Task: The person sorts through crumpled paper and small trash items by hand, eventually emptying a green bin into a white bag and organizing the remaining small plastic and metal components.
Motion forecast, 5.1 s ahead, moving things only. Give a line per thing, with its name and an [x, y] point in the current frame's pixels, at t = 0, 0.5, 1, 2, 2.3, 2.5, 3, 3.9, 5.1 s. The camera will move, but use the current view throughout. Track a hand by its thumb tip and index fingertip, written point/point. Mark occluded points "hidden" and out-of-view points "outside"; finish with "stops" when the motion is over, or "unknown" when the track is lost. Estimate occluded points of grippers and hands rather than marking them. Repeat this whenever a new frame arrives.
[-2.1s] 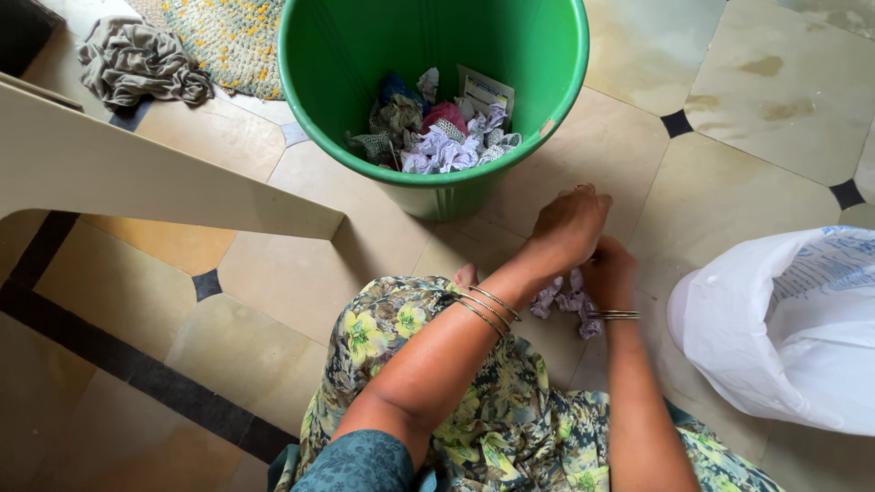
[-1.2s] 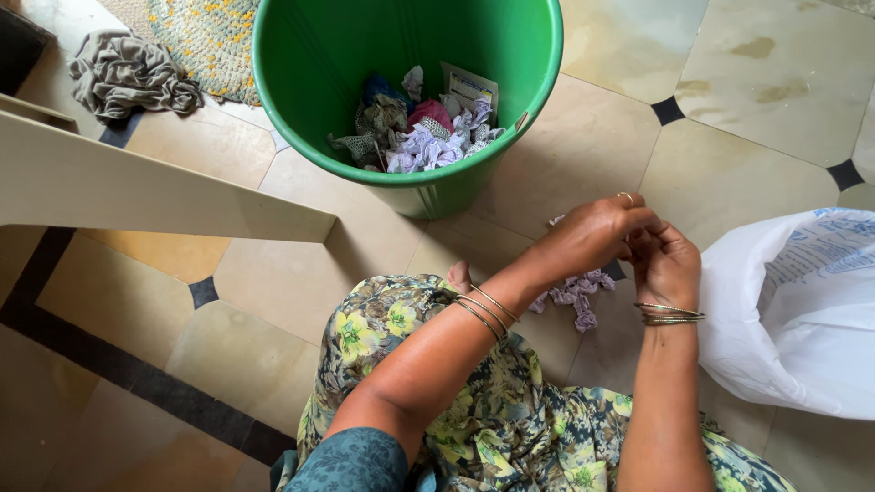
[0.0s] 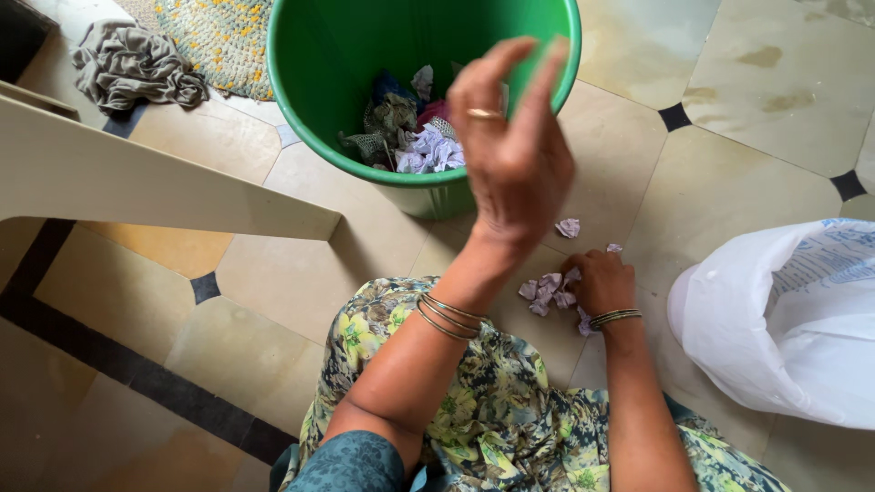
crumpled paper ball: [614, 249] [628, 240] [637, 228] [510, 60] hidden hidden hidden hidden hidden
crumpled paper ball: [567, 227] [567, 227] [567, 227] [567, 227] hidden hidden hidden [549, 70] hidden
left hand: [538, 98]/[558, 48] [622, 235]/[628, 227] [626, 215]/[633, 211] [515, 77]/[505, 25] [621, 149]/[662, 121] [616, 190]/[649, 168] [620, 238]/[626, 229] [552, 86]/[542, 74] [634, 238]/[654, 235]
right hand: [578, 282]/[568, 273] [625, 247]/[626, 227] [639, 226]/[642, 222] [598, 240]/[599, 226] [575, 203]/[583, 182] [571, 228]/[582, 208] [626, 237]/[626, 233] [588, 314]/[597, 245] [648, 243]/[651, 232]

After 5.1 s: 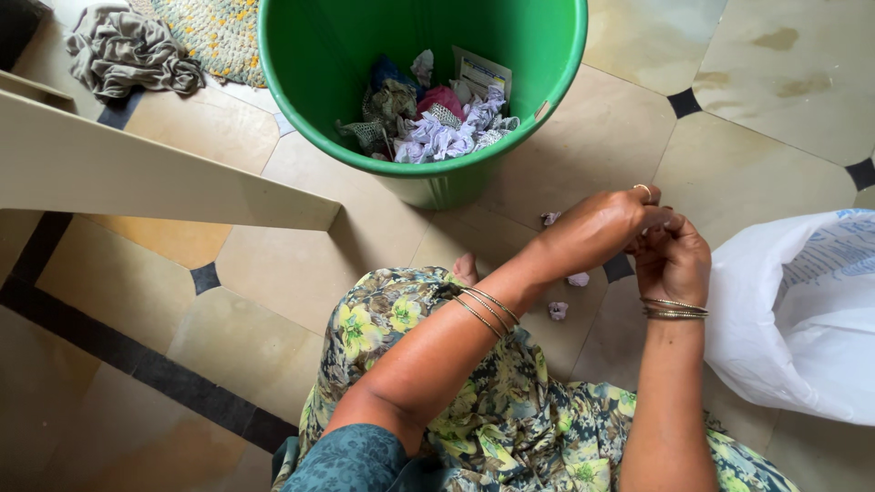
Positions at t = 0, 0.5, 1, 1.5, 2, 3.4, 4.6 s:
crumpled paper ball: hidden hidden hidden hidden [619, 214] [643, 232] hidden
crumpled paper ball: hidden hidden [600, 240] [600, 240] [600, 240] hidden [619, 239]
left hand: [641, 228]/[662, 225] [622, 197]/[634, 192] [610, 178]/[620, 162] [596, 189]/[611, 181] [620, 198]/[619, 194] [634, 228]/[624, 198] [626, 183]/[653, 156]
right hand: [655, 233]/[658, 222] [608, 241]/[611, 225] [535, 270]/[541, 254] [588, 238]/[597, 240] [622, 231]/[627, 201] [640, 227]/[633, 220] [603, 229]/[607, 222]

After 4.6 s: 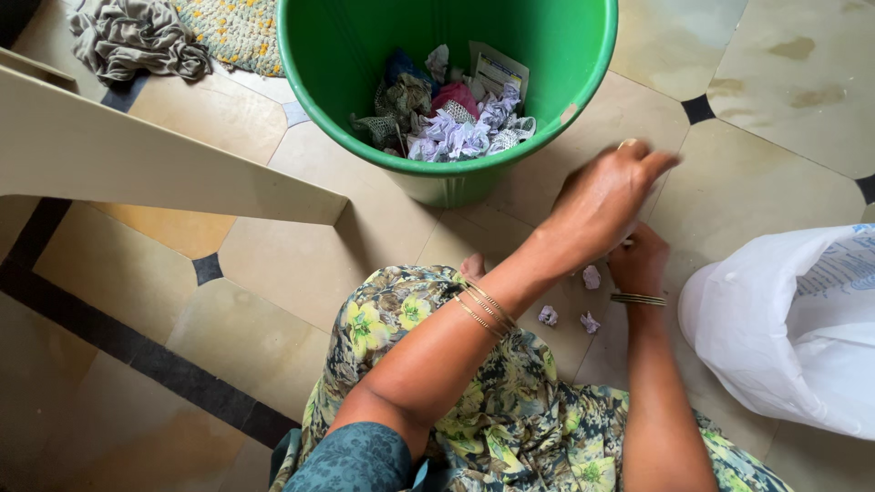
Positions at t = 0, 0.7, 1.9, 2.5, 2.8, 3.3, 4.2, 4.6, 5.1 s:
crumpled paper ball: [628, 242] [640, 228] [655, 228] [641, 80] [543, 46] hidden hidden hidden hidden
crumpled paper ball: [591, 277] [591, 277] [591, 277] [591, 277] [590, 266] [580, 235] [522, 60] hidden hidden
crumpled paper ball: [565, 264] [565, 264] [565, 264] [565, 264] [565, 264] [565, 264] hidden hidden [642, 197]
left hand: [643, 186]/[671, 160] [641, 220]/[633, 216] [651, 214]/[646, 224] [637, 104]/[604, 109] [551, 53]/[523, 36] [608, 96]/[634, 58] [576, 60]/[589, 22] [636, 221]/[636, 223] [627, 199]/[639, 198]
right hand: [611, 232]/[615, 224] [639, 230]/[648, 208] [643, 218]/[660, 208] [591, 266]/[606, 228] [580, 279]/[594, 257] [629, 229]/[617, 230] [563, 254]/[564, 248] [642, 237]/[652, 223] [597, 308]/[616, 297]

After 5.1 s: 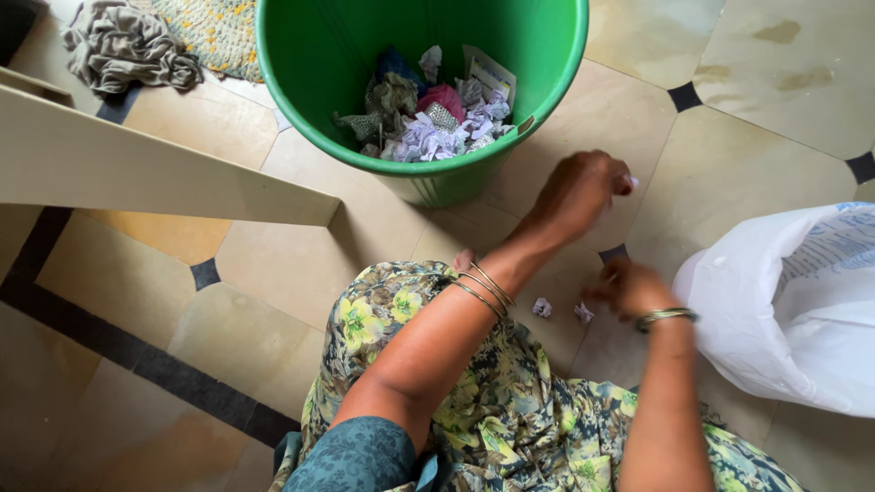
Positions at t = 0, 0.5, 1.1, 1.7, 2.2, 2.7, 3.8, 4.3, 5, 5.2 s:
crumpled paper ball: [630, 182] [642, 155] [689, 112] hidden hidden hidden hidden hidden hidden hidden
left hand: [614, 184]/[625, 183] [640, 158]/[633, 159] [664, 114]/[663, 88] [617, 155]/[658, 123] [618, 208]/[622, 202] [581, 183]/[583, 183] [582, 210]/[579, 209] [584, 214]/[583, 218] [615, 220]/[609, 212] [627, 219]/[619, 214]
right hand: [589, 294]/[608, 283] [542, 311]/[551, 284] [514, 253]/[526, 227] [586, 206]/[592, 196] [629, 205]/[619, 201] [585, 233]/[582, 225] [550, 268]/[555, 270] [567, 276]/[572, 257] [627, 221]/[618, 208] [632, 222]/[634, 208]

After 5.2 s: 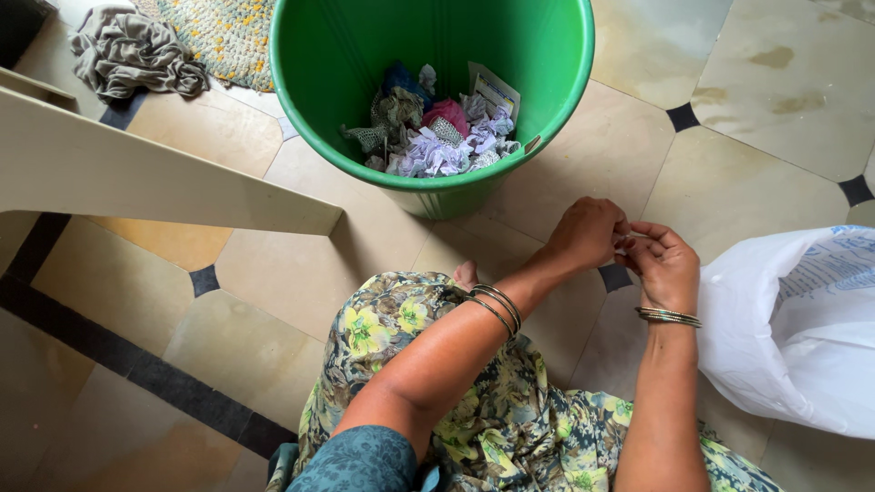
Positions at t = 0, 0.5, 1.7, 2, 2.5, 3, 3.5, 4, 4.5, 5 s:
crumpled paper ball: [544, 287] [544, 287] [544, 287] [544, 287] [544, 287] [544, 287] [544, 287] [544, 287] [577, 308] [609, 329]
left hand: [626, 238]/[618, 233] [641, 252]/[643, 237] [635, 233]/[631, 235] [639, 243]/[628, 245] [583, 122]/[598, 110] [637, 201]/[679, 174] [627, 223]/[617, 228] [622, 185]/[620, 187] [570, 248]/[559, 246] [589, 276]/[581, 276]
right hand: [631, 241]/[632, 227] [661, 244]/[627, 222] [626, 233]/[634, 239] [623, 243]/[641, 251] [570, 268]/[577, 244] [616, 234]/[614, 236] [632, 233]/[625, 235] [611, 245]/[603, 232] [562, 312]/[564, 306] [606, 302]/[601, 292]

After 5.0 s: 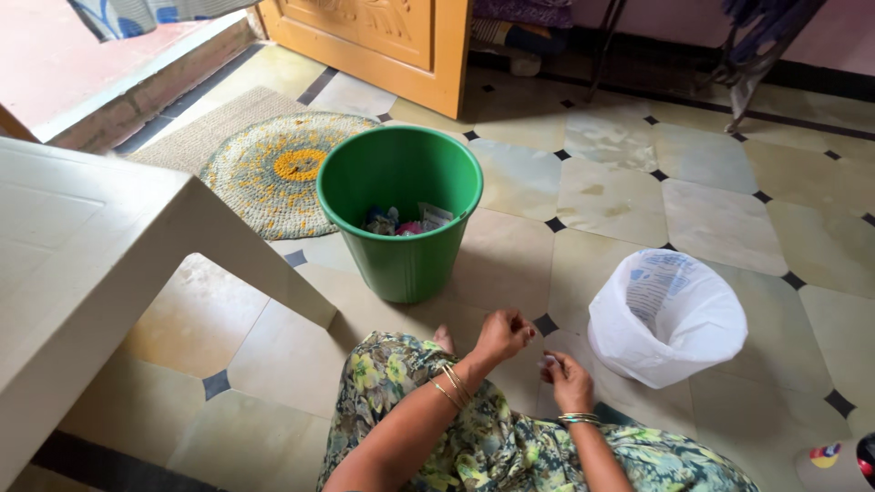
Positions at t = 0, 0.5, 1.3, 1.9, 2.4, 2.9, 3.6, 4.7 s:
green plastic bin: [401, 208] [401, 208] [401, 208] [401, 208] [401, 208] [401, 208] [407, 206] [550, 182]
small bin lined with a white bag: [667, 317] [667, 317] [667, 317] [667, 317] [667, 317] [667, 317] [667, 317] [603, 318]
crumpled paper ball: [550, 359] [538, 351] [545, 347] [550, 344] [548, 345] [546, 346] [564, 326] hidden
left hand: [529, 330]/[524, 331] [538, 352]/[532, 339] [540, 346]/[537, 346] [550, 359]/[551, 339] [541, 333]/[537, 334] [539, 315]/[534, 327] [446, 253]/[455, 258] [535, 307]/[500, 266]
right hand: [550, 357]/[545, 352] [538, 361]/[538, 345] [547, 348]/[539, 348] [555, 343]/[553, 355] [539, 348]/[543, 330] [546, 346]/[549, 347] [569, 331]/[575, 327] [576, 362]/[576, 349]

